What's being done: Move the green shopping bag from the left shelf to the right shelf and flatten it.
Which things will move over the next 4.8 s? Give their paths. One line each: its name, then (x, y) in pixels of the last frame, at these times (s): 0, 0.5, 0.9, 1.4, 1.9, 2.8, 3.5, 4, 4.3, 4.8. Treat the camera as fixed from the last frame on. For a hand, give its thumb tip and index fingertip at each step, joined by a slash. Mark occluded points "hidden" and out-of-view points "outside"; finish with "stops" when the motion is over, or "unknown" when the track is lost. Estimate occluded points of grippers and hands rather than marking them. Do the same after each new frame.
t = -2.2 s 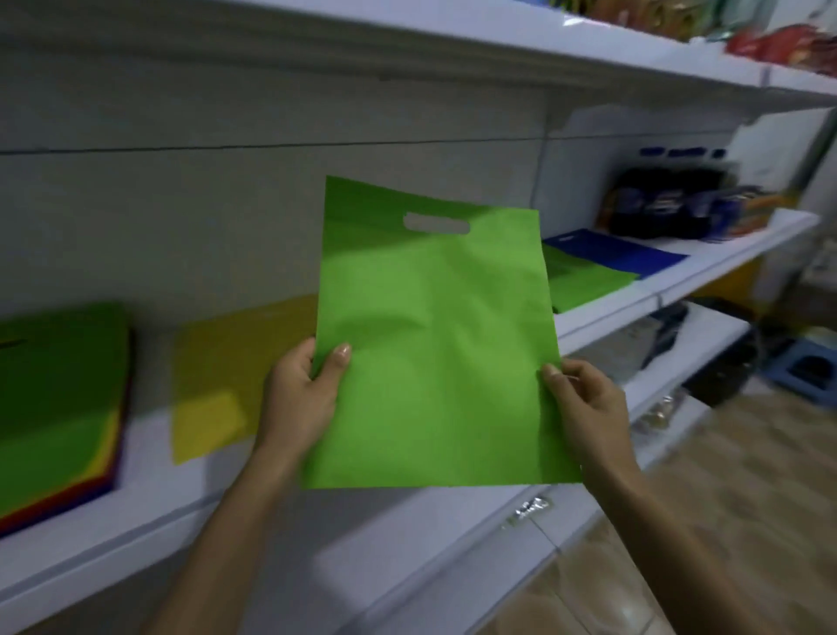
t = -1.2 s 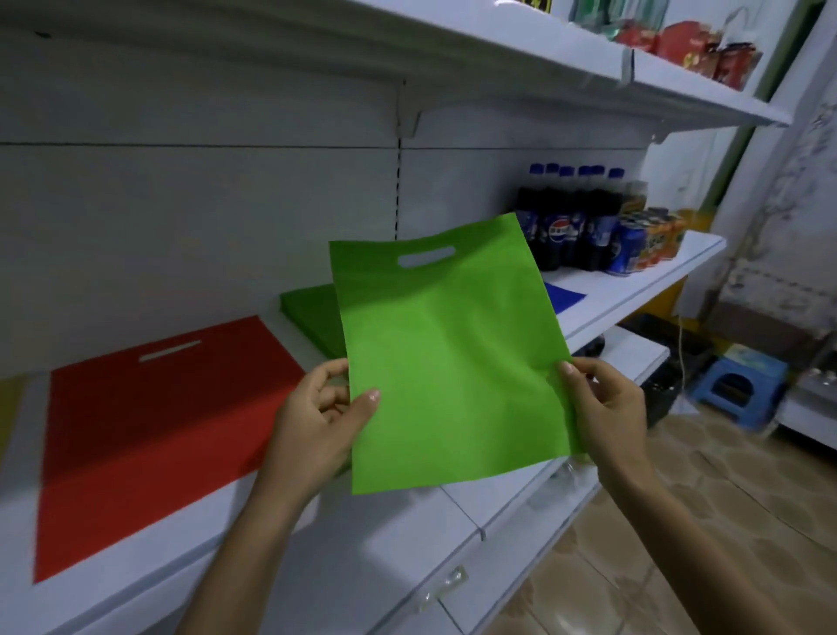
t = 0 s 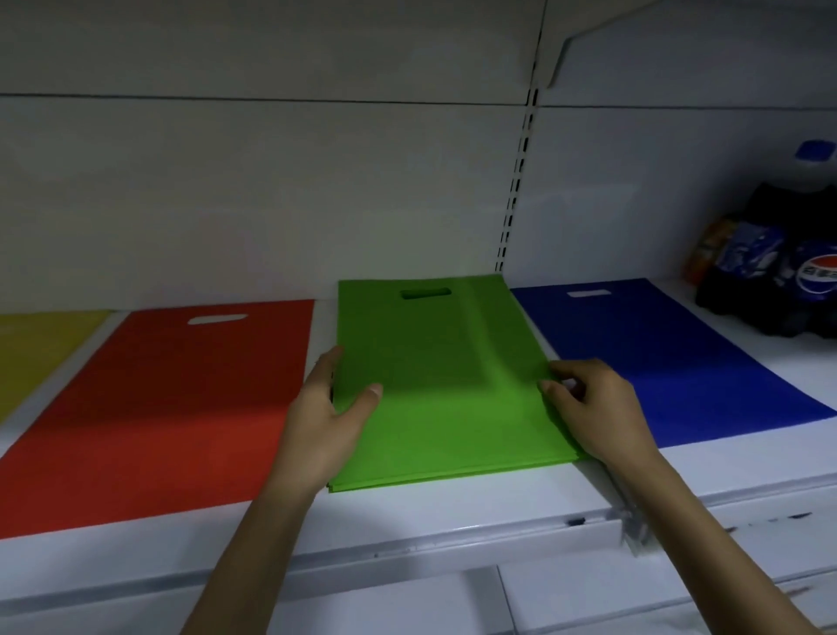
green shopping bag: (442, 373) (447, 371) (459, 377) (460, 381) (386, 460) stops
left hand: (383, 384)/(357, 342) (362, 344)/(355, 338) (423, 506)/(403, 414) (421, 494)/(393, 424) (60, 550)/outside unknown
right hand: (547, 382)/(551, 365) (554, 369)/(548, 349) (551, 480)/(527, 397) (532, 467)/(525, 409) (307, 421)/(300, 318) unknown

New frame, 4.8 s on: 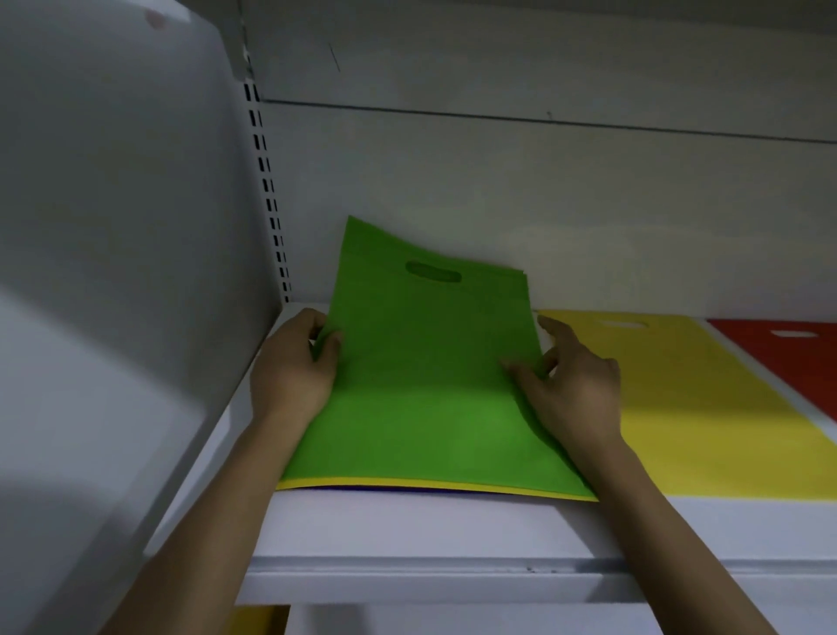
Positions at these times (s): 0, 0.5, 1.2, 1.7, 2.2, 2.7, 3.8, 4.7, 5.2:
green shopping bag: (429, 367) (443, 321) outside outside outside outside outside outside outside
left hand: (334, 330)/(331, 334) (335, 289)/(323, 289) outside outside outside outside outside outside outside
right hand: (507, 354)/(539, 315) (544, 333)/(565, 312) outside outside outside outside outside outside outside

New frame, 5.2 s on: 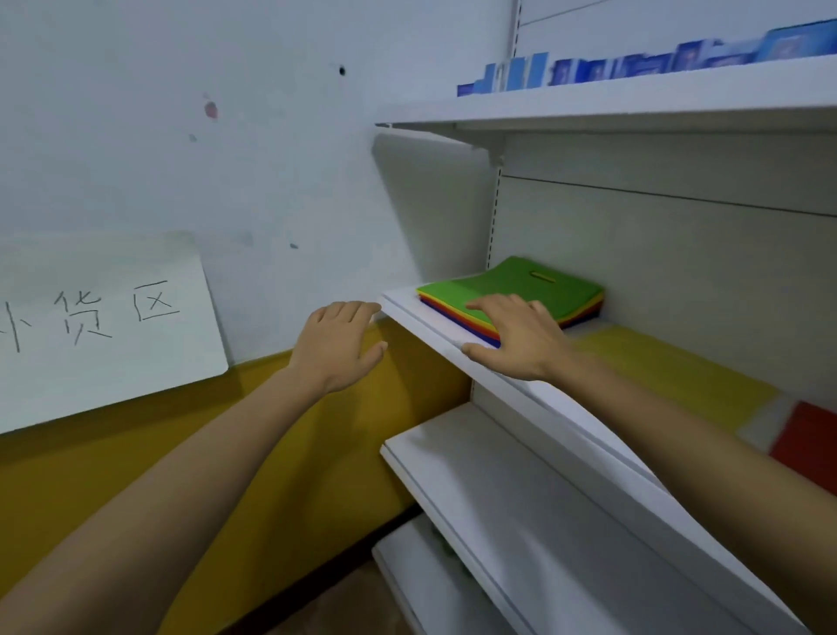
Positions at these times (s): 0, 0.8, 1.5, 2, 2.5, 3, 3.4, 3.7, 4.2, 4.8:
green shopping bag: (513, 289) (513, 289) (506, 313) (501, 304) (498, 279) (563, 270) (746, 400) outside hidden hidden
left hand: (385, 335)/(377, 300) (453, 275)/(452, 265) (486, 281)/(486, 283) (480, 273)/(480, 273) (472, 245)/(472, 248) (542, 225)/(545, 222) (704, 306)/(707, 302) outside outside outside
right hand: (460, 340)/(466, 301) (524, 299)/(546, 288) (537, 300)/(573, 294) (533, 298)/(566, 283) (545, 286)/(564, 296) (646, 281)/(663, 301) outside unknown

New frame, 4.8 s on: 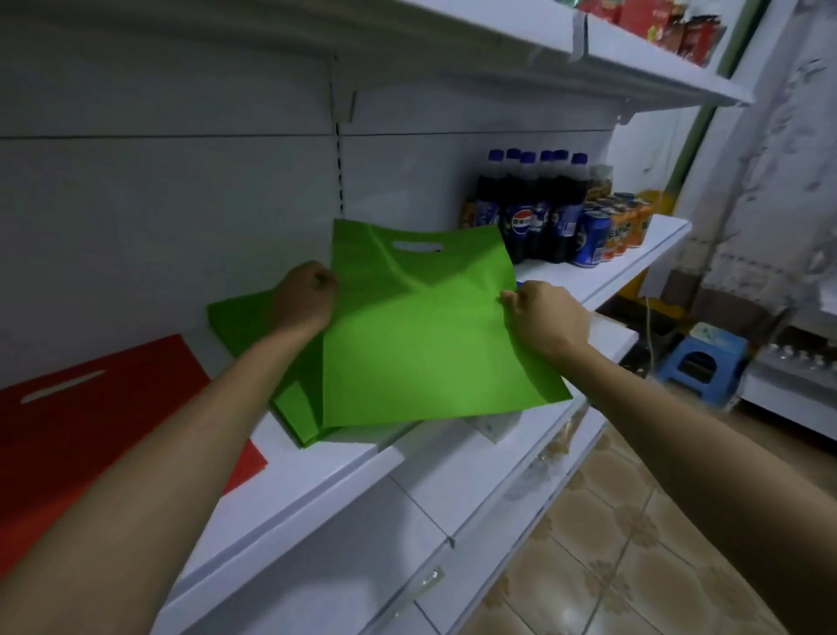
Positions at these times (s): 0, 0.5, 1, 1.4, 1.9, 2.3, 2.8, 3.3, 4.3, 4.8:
green shopping bag: (429, 327) (340, 344) (341, 349) (339, 349) (325, 341) stops
left hand: (325, 275)/(330, 277) (233, 335)/(231, 346) (237, 352)/(234, 367) (242, 353)/(236, 366) (167, 339)/(113, 304) (55, 458)/outside unknown
right hand: (502, 286)/(520, 310) (392, 291)/(404, 301) (390, 300)/(394, 306) (391, 302)/(395, 306) (350, 295)/(334, 278) (210, 364)/(153, 307) outside unknown

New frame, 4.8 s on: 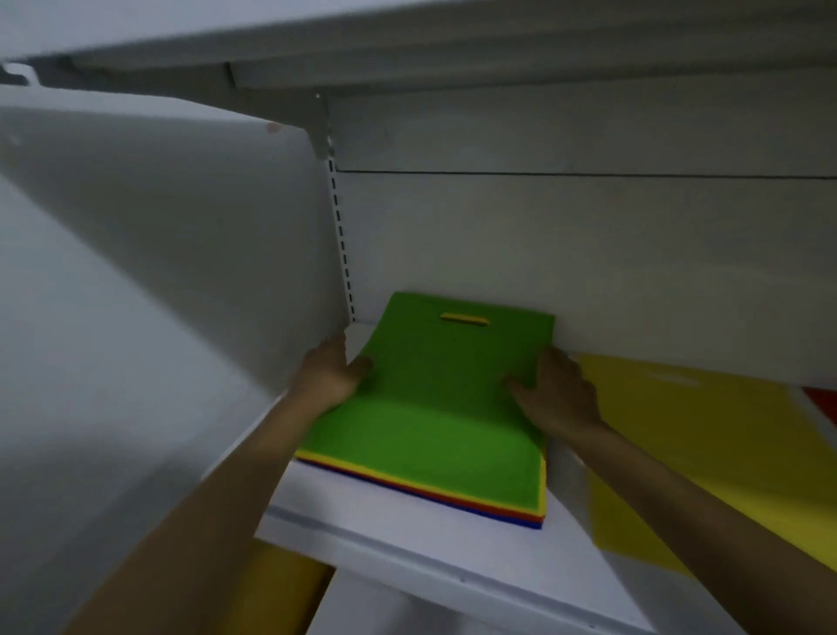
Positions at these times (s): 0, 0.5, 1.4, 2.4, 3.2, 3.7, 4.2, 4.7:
green shopping bag: (442, 397) (434, 398) (683, 379) hidden outside outside outside outside
left hand: (376, 355)/(351, 346) (369, 362)/(366, 346) (539, 321)/(539, 314) outside outside outside outside outside
right hand: (501, 377)/(536, 353) (488, 379)/(519, 371) outside unknown

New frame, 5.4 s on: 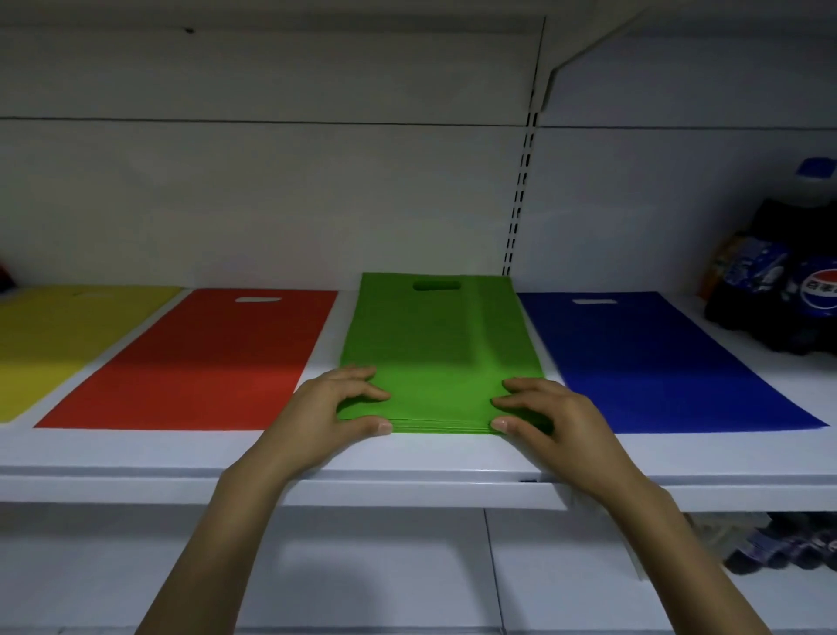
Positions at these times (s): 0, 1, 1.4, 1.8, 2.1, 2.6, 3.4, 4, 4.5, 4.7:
green shopping bag: (441, 351) (410, 338) stops
left hand: (393, 424)/(393, 390) outside unknown
right hand: (497, 418)/(489, 400) outside/(11, 399) outside outside outside outside outside outside outside outside

